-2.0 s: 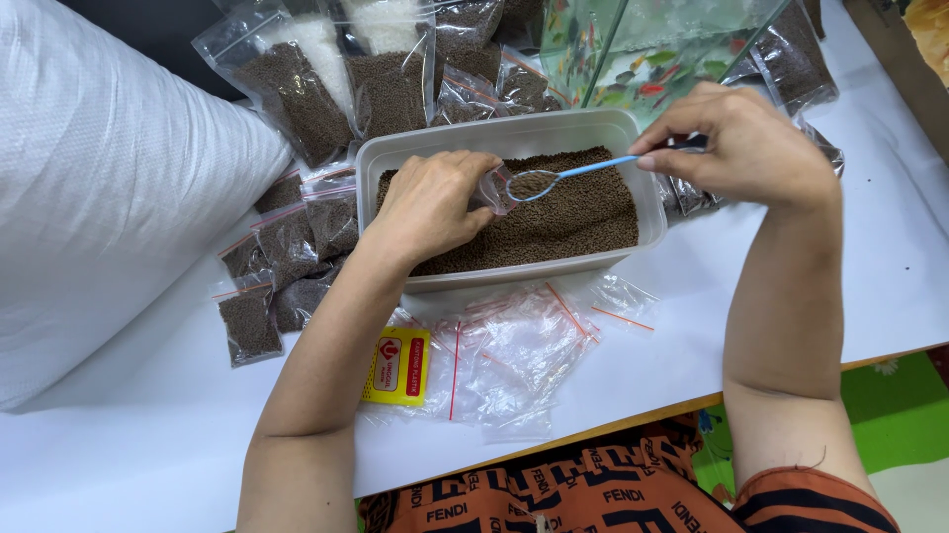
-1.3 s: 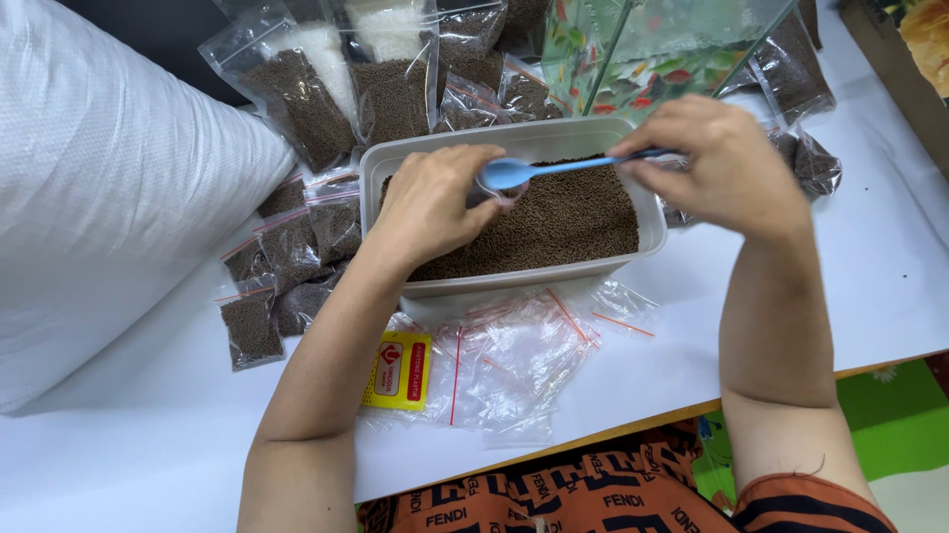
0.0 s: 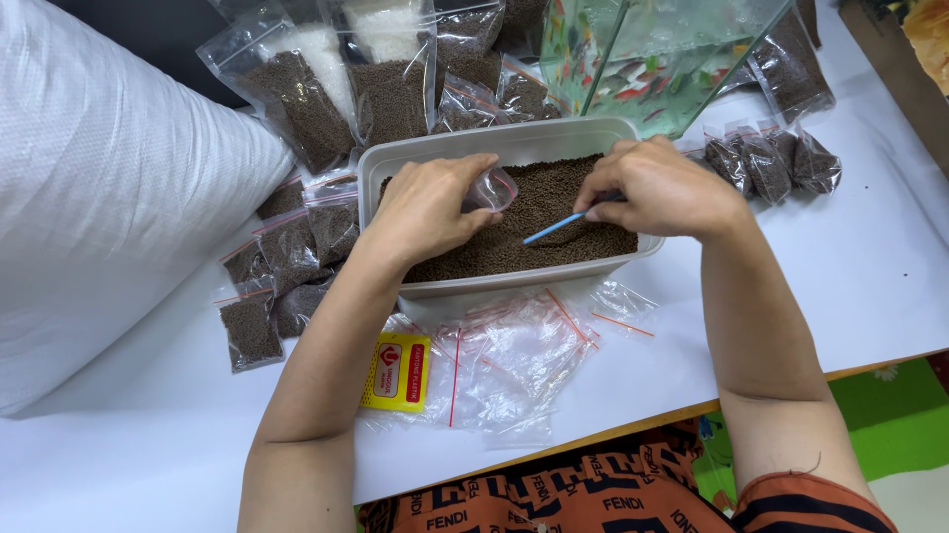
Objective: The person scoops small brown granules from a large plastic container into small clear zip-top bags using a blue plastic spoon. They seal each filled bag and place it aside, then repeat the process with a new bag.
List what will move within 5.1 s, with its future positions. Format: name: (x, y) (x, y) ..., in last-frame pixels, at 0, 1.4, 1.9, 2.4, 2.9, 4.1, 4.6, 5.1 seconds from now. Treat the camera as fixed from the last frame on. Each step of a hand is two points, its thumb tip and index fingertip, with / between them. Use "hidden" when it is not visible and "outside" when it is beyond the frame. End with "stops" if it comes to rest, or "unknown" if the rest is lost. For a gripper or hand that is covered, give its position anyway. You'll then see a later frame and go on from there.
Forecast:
blue plastic spoon: (566, 222) (589, 180) (610, 173) (577, 216) (597, 195) (591, 174) (615, 174) (586, 197)
left hand: (488, 218)/(492, 157) (494, 225)/(502, 168) (497, 226)/(500, 168) (495, 226)/(498, 170) (495, 224)/(500, 165) (496, 216)/(505, 155) (490, 197)/(505, 132) (483, 195)/(487, 136)
right hand: (586, 213)/(587, 213) (637, 176)/(625, 169) (647, 166)/(632, 167) (600, 209)/(598, 209) (636, 185)/(621, 179) (627, 171)/(618, 164) (657, 169)/(645, 159) (617, 196)/(614, 187)

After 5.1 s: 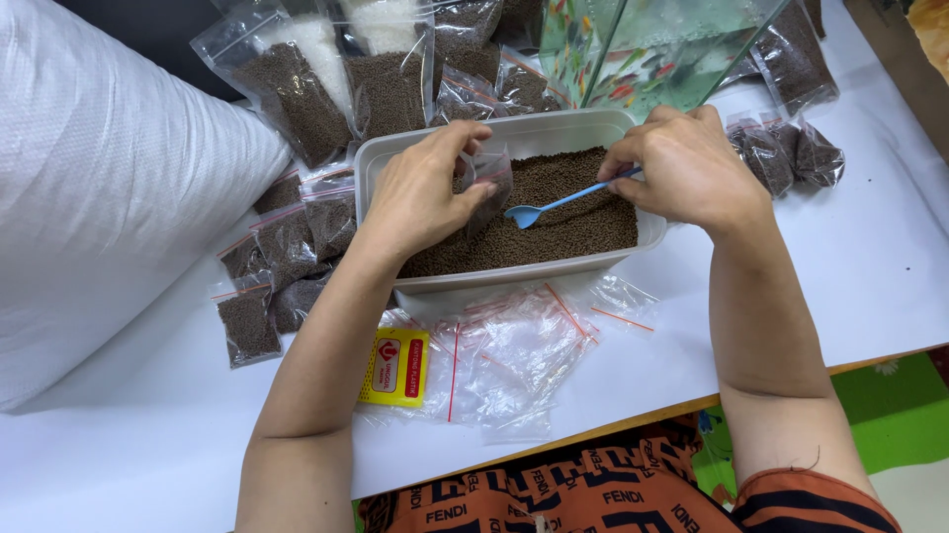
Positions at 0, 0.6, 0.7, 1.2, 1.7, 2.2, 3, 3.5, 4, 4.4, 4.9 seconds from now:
blue plastic spoon: (587, 191) (563, 219) (566, 215) (619, 169) (630, 143) (618, 145) (609, 150) (612, 155) (612, 156) (613, 157) (609, 150)
left hand: (483, 190)/(486, 129) (498, 172)/(490, 142) (495, 171)/(491, 144) (511, 185)/(501, 179) (503, 200)/(511, 193) (504, 194)/(509, 187) (511, 193)/(503, 167) (498, 198)/(492, 172) (482, 182)/(487, 162) (480, 177)/(484, 165) (498, 193)/(492, 178)
right hand: (618, 190)/(615, 181) (584, 212)/(585, 209) (589, 204)/(589, 204) (660, 165)/(647, 153) (675, 142)/(667, 131) (663, 143)/(654, 131) (650, 147)/(641, 139) (657, 148)/(644, 142) (658, 152)/(645, 142) (657, 155)/(644, 146) (654, 147)/(645, 140)

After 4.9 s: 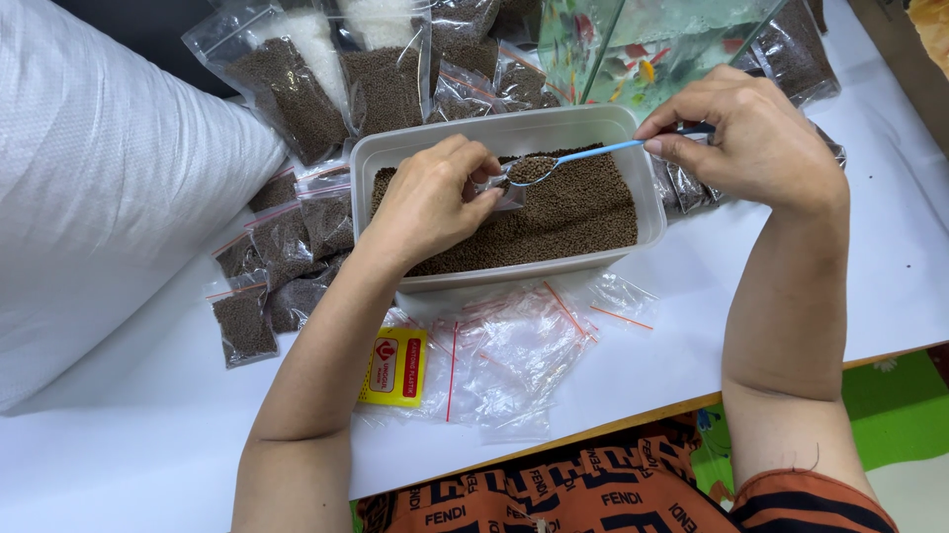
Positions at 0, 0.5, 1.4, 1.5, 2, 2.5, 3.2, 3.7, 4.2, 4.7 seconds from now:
blue plastic spoon: (608, 148) (594, 165) (639, 132) (615, 143) (649, 144) stops
left hand: (496, 191)/(491, 176) (490, 185)/(495, 175) (492, 190)/(495, 188) (519, 211)/(495, 193) (504, 185)/(495, 183) (489, 177)/(486, 175) (481, 181)/(482, 177) stops
right hand: (653, 145)/(644, 137) (636, 162)/(626, 155) (685, 128)/(678, 120) (646, 141)/(640, 132) (549, 187)/(532, 141) (532, 178)/(532, 172) (535, 173)/(533, 166) (530, 182)/(527, 173) (528, 184)/(525, 180) (532, 178)/(529, 173)

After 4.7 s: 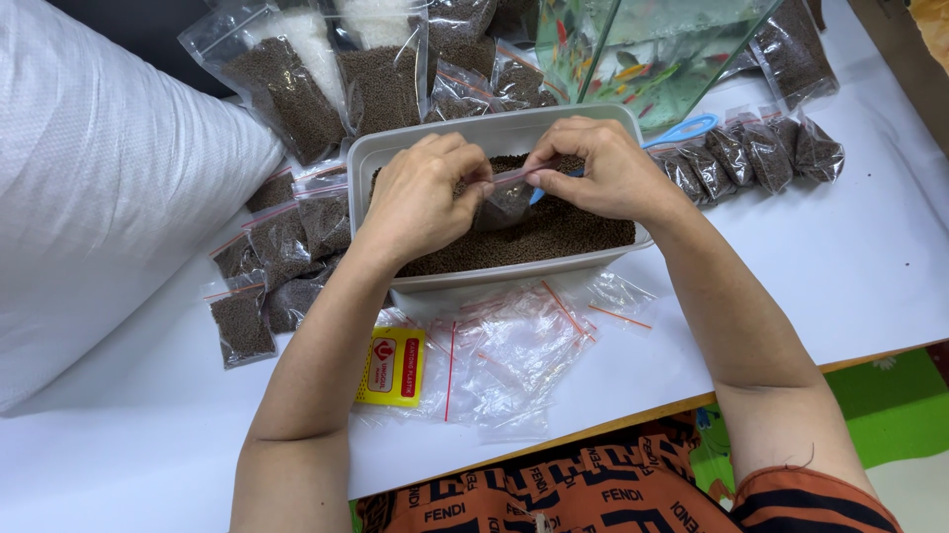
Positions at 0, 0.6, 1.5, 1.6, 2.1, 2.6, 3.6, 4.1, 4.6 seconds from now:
left hand: (482, 185)/(484, 186) (488, 189)/(490, 189) (491, 192)/(489, 193) (488, 191)/(488, 191) (488, 193)/(488, 193) (501, 204)/(498, 207) (507, 184)/(491, 194) (496, 153)/(492, 168) (505, 178)/(490, 117)
right hand: (532, 177)/(529, 172) (530, 175)/(527, 175) (527, 184)/(525, 180) (527, 182)/(526, 178) (527, 184)/(523, 181) (521, 212)/(521, 201) (528, 178)/(527, 176) (523, 216)/(519, 172) (527, 195)/(526, 174)

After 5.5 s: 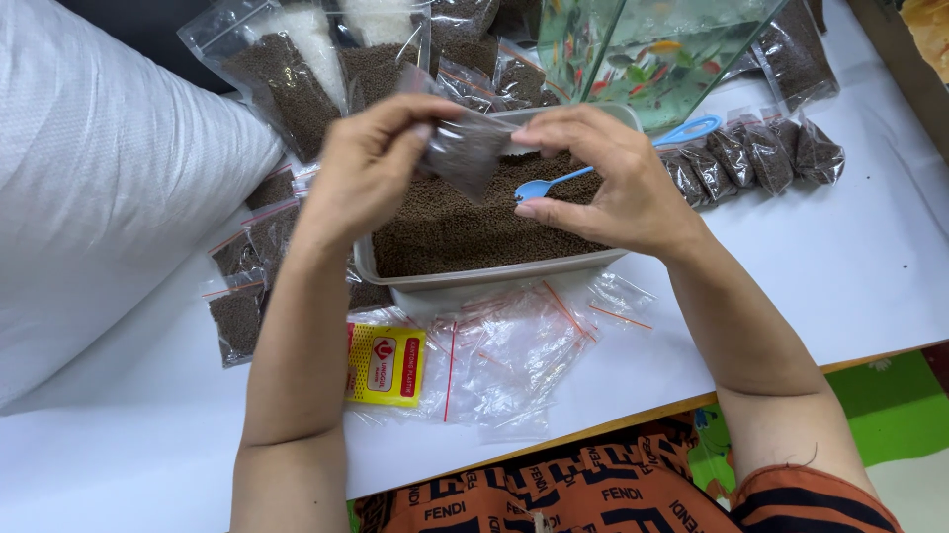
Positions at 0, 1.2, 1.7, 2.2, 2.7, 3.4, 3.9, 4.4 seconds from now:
small clear zip-top bag: (461, 144) (324, 224) (318, 209) stops
small clear zip-top bag: hidden (481, 325) (531, 179) (526, 161) (528, 152) (523, 155) (501, 150) (486, 157)
left hand: (424, 133)/(459, 112) (332, 187)/(344, 187) (394, 121)/(390, 124) (497, 184)/(504, 193) (499, 170)/(494, 179) (498, 165)/(488, 171) (500, 181)/(498, 180) (511, 186)/(504, 186)
right hand: (517, 209)/(516, 137) (512, 337)/(500, 337) (529, 165)/(547, 165) (540, 136)/(556, 124) (562, 117)/(580, 73) (523, 148)/(532, 149) (504, 173)/(514, 169) (506, 177)/(513, 180)

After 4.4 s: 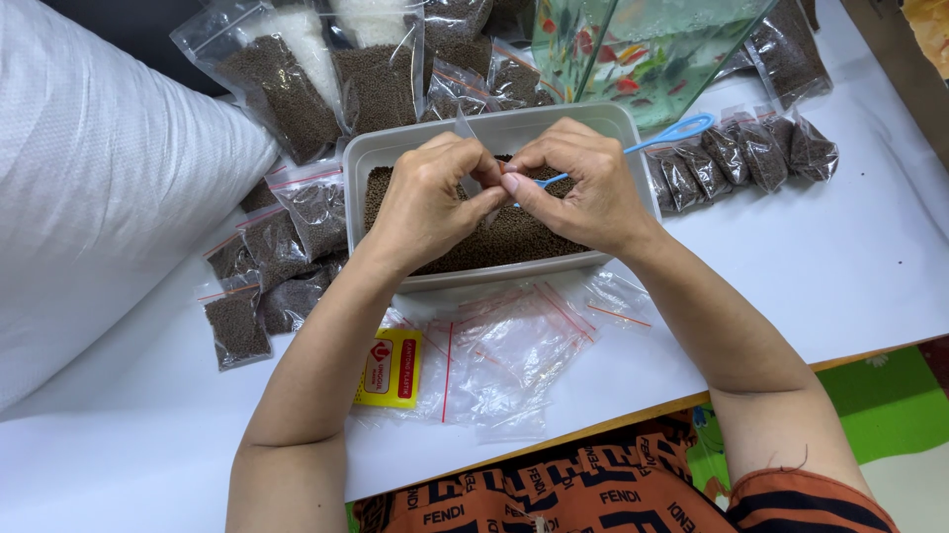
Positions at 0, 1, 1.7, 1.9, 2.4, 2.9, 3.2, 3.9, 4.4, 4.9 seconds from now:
blue plastic spoon: (632, 150) (632, 150) (632, 150) (632, 150) (632, 150) (632, 150) (632, 150) (632, 150) (632, 150) (580, 160)
small clear zip-top bag: (482, 155) (484, 150) (473, 146) (480, 146) (493, 147) (515, 159) (513, 157) (510, 158) (481, 153) (467, 147)
left hand: (507, 185)/(500, 184) (496, 174)/(496, 161) (488, 169)/(492, 161) (473, 159)/(480, 153) (498, 172)/(505, 167) (523, 200)/(526, 109) (519, 199)/(520, 109) (526, 186)/(519, 109) (500, 190)/(492, 109) (486, 183)/(479, 108)
right hand: (502, 175)/(509, 178) (517, 167)/(514, 164) (504, 160)/(502, 161) (514, 154)/(515, 159) (509, 162)/(510, 141) (517, 153)/(515, 141) (518, 160)/(517, 129) (513, 164)/(541, 157) (574, 157)/(580, 141) (609, 155)/(593, 154)

